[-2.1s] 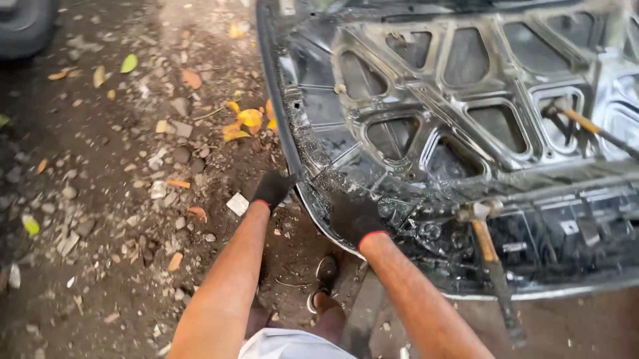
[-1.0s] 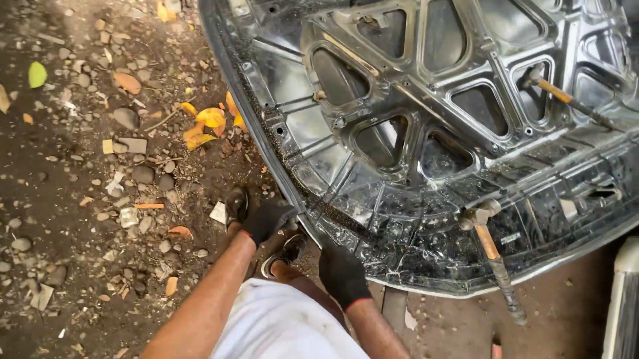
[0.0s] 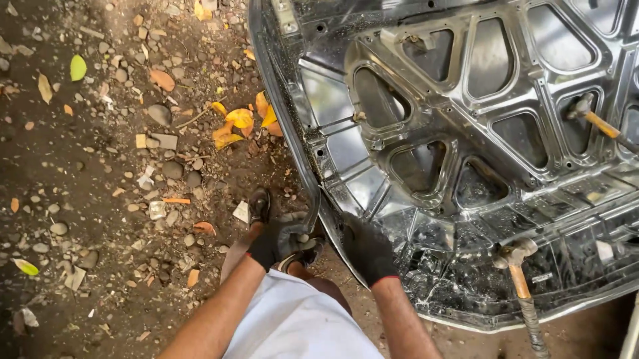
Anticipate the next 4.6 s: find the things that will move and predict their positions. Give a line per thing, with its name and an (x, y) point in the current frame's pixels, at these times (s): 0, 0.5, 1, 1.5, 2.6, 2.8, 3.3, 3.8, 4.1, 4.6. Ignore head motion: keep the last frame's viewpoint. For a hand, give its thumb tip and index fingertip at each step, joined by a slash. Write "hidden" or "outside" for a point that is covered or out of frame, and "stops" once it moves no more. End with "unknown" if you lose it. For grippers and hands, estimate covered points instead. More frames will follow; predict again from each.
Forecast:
short black rubber seal strip: (285, 122) (284, 116) (289, 116) (299, 113) (289, 112) (291, 110) (300, 110) (303, 107) (307, 107) (302, 92)
thin metal pry tool: (334, 209) (334, 210) (330, 192) hidden (344, 184) (345, 181) (339, 155) (320, 118) hidden hidden
left hand: (303, 226)/(304, 219) (324, 220)/(320, 221) (303, 212)/(305, 206) (318, 221)/(319, 217) (304, 145)/(304, 139) (308, 143)/(309, 137) (301, 131)/(309, 132) (304, 130)/(311, 136) (309, 132)/(315, 138) (300, 122)/(306, 130)
right hand: (347, 229)/(342, 215) (345, 227)/(340, 213) (343, 212)/(341, 207) (329, 197)/(325, 186) (341, 201)/(342, 200) (340, 196)/(340, 194) (342, 167)/(339, 174) (315, 137)/(317, 127) (314, 145)/(315, 124) (334, 118)/(334, 106)

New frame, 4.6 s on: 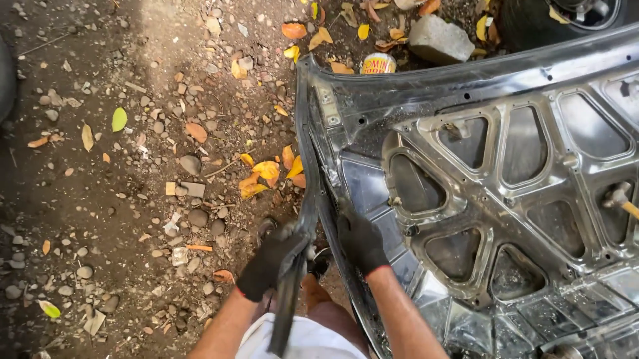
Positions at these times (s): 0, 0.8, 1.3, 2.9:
short black rubber seal strip: (310, 199) (309, 188) (257, 213) (288, 114)
left hand: (307, 233)/(312, 238) (285, 233)/(294, 230) (224, 280)/(231, 277) (312, 94)/(319, 104)
right hand: (341, 217)/(342, 201) (321, 164)/(321, 159) (264, 183)/(263, 188) (300, 213)/(302, 221)

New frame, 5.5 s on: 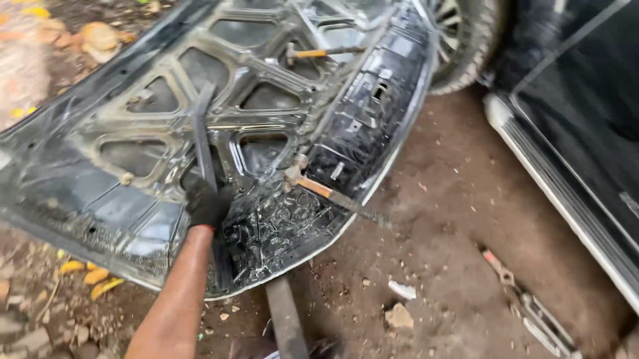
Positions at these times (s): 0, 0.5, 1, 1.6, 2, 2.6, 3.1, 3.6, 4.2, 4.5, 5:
short black rubber seal strip: (207, 175) (222, 130) stops
long thin rubber seal strip: (344, 88) (344, 88) (344, 88) (356, 67) (362, 64) (358, 67) (354, 66) (359, 65) (352, 61) stops
thin metal pry tool: hidden (450, 203) (353, 124) (333, 127) (325, 127) (317, 135) (309, 136) (310, 142) (334, 118) (326, 115) (324, 116)
left hand: (228, 186)/(199, 182) (283, 163)/(271, 169) (308, 143)/(289, 133) (295, 150)/(286, 150) (292, 145)/(294, 140) (297, 150)/(296, 149) (296, 151)/(294, 148) (293, 151)/(290, 143) (285, 129)/(279, 130) (302, 130)/(287, 128) (300, 126)/(298, 119)

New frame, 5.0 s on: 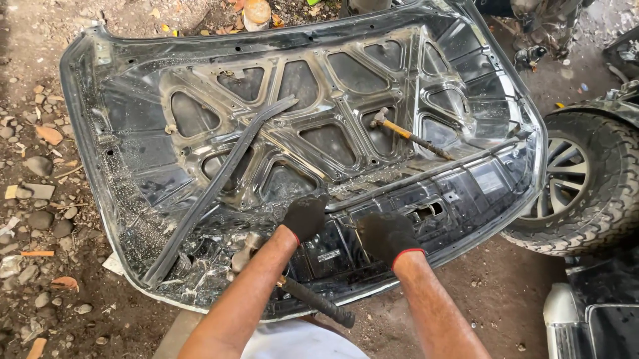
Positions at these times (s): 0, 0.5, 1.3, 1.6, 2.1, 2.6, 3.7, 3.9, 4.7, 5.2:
long thin rubber seal strip: (424, 175) (435, 176) (431, 177) (425, 172) (412, 167) (420, 172) (417, 173) (407, 173) (377, 174) (379, 180)
thin metal pry tool: (344, 222) (355, 223) (353, 223) (360, 225) (380, 206) (375, 187) (375, 204) (384, 200) (415, 193) (408, 191)
left hand: (319, 211)/(324, 203) (335, 204)/(329, 200) (335, 204)/(336, 199) (341, 209)/(338, 201) (356, 188)/(363, 176) (359, 185)/(355, 182) (369, 184)/(364, 179) (367, 175)/(367, 172) (368, 190)/(362, 172) (382, 182)/(376, 170)
right hand: (364, 229)/(367, 234) (374, 233)/(375, 236) (362, 240)/(363, 243) (375, 242)/(372, 234) (395, 216)/(395, 222) (393, 197)/(394, 200) (375, 230)/(379, 225) (395, 222)/(392, 217) (432, 204)/(431, 207) (426, 195)/(422, 196)

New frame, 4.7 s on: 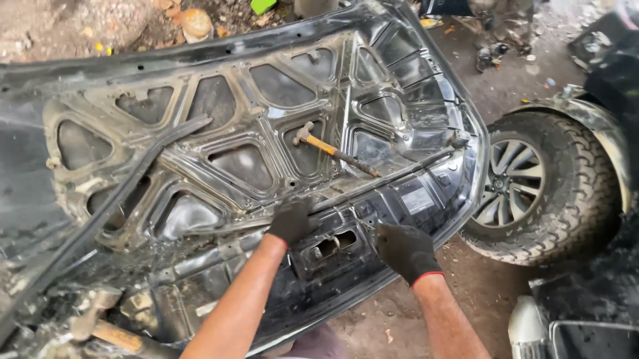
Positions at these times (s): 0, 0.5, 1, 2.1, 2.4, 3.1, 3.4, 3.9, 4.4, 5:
long thin rubber seal strip: (329, 203) (332, 209) (329, 209) (325, 204) (315, 214) (313, 220) (308, 218) (311, 220) (274, 238) (280, 230)
thin metal pry tool: (363, 224) (357, 224) (351, 205) (372, 221) (393, 210) (386, 208) (384, 209) (416, 217) (408, 208) (403, 202)
left hand: (320, 222)/(313, 203) (335, 212)/(329, 199) (332, 207)/(329, 203) (338, 197)/(331, 191) (357, 203)/(352, 198) (369, 202)/(368, 199) (366, 203)/(366, 201) (371, 197)/(366, 192) (378, 204)/(378, 200) (386, 203)/(382, 204)
right hand: (381, 235)/(381, 238) (374, 226)/(372, 227) (366, 213)/(369, 216) (390, 238)/(387, 232) (412, 220)/(411, 225) (403, 210)/(407, 214) (398, 224)/(398, 227) (429, 235)/(426, 227) (428, 212)/(427, 214) (416, 203)/(416, 209)

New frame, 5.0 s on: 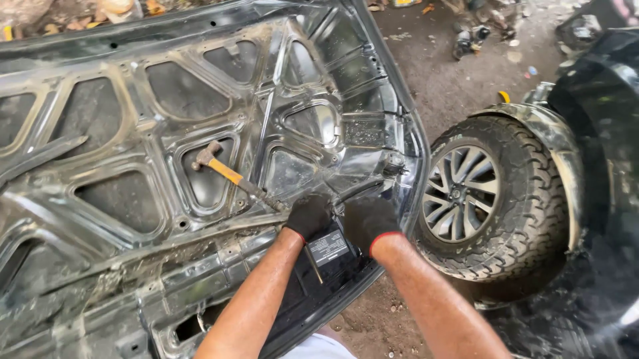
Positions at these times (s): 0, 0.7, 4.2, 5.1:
long thin rubber seal strip: (205, 234) (197, 253) (132, 264) (275, 205)
thin metal pry tool: (337, 213) (356, 237) (388, 272) (397, 224)
left hand: (330, 207)/(326, 207) (330, 195)/(328, 196) (116, 246)/(117, 237) (303, 212)/(281, 207)
right hand: (351, 216)/(353, 221) (368, 262)/(366, 250) (408, 294)/(403, 279) (414, 239)/(409, 230)

